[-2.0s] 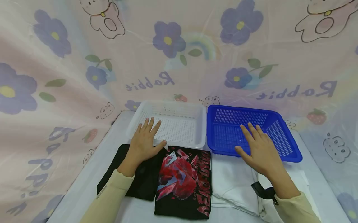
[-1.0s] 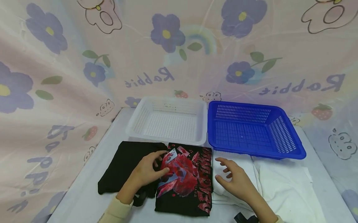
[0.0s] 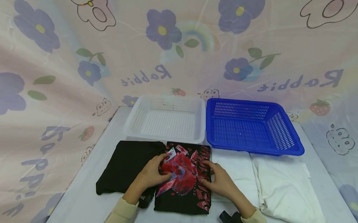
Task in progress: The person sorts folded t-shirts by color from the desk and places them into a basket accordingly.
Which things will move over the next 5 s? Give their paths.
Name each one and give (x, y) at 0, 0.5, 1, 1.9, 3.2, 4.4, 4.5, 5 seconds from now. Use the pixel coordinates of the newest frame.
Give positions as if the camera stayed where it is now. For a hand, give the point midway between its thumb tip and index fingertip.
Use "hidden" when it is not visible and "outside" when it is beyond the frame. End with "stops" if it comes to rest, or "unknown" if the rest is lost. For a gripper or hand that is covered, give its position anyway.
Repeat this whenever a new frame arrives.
black t-shirt with red print: (183, 176) (183, 176) (183, 176) (183, 177) (181, 158) (168, 117) stops
left hand: (171, 165) (172, 166) (174, 167) (175, 170) (168, 148) (156, 107) (156, 107) (156, 111)
right hand: (203, 172) (201, 172) (197, 173) (193, 175) (199, 154) (182, 112) (182, 112) (181, 116)

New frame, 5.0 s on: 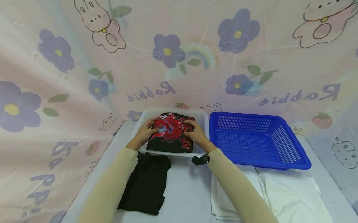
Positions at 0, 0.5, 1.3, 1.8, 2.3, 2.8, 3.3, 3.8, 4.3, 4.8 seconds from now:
left hand: (160, 123) (159, 123) (160, 133) (160, 135) (160, 135) (161, 128) (148, 142) (120, 167) (124, 178) (128, 181)
right hand: (185, 128) (184, 127) (185, 137) (185, 139) (186, 138) (184, 130) (180, 146) (169, 172) (156, 184) (149, 189)

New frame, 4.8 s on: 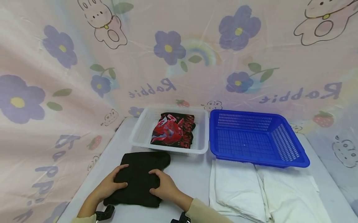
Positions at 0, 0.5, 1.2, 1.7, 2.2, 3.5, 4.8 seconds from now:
plain black t-shirt: (139, 178) (138, 178) (136, 169) (161, 128) (170, 129) stops
left hand: (129, 175) (127, 180) (121, 166) (146, 124) (160, 122) (161, 120) (206, 171)
right hand: (149, 183) (150, 181) (151, 169) (174, 127) (184, 124) (187, 131) (256, 184)

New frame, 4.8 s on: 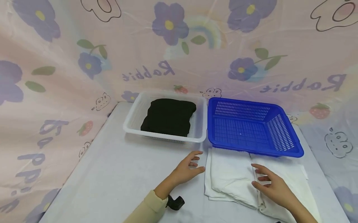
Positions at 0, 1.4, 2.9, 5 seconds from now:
white folded t-shirt: (231, 176) (230, 177) (242, 145) (239, 131)
left hand: (205, 161) (221, 174) (231, 146) (232, 131)
right hand: (253, 174) (245, 174) (258, 149) (256, 134)

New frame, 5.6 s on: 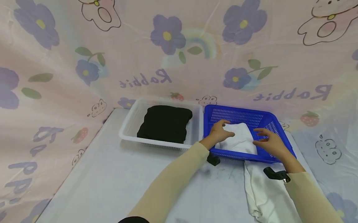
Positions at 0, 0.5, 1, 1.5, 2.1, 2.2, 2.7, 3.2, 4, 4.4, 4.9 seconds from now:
cream folded t-shirt: (271, 193) (271, 193) (271, 193) (271, 193) (272, 193) (272, 193) (273, 193) (275, 194) (284, 191) (277, 170) (247, 131)
left hand: (235, 129) (251, 145) (261, 176) (260, 189) (261, 194) (263, 194) (267, 192) (273, 198) (289, 202) (277, 168) (244, 126)
right hand: (255, 136) (268, 152) (285, 177) (292, 189) (290, 193) (288, 193) (288, 192) (289, 195) (302, 194) (294, 163) (264, 127)

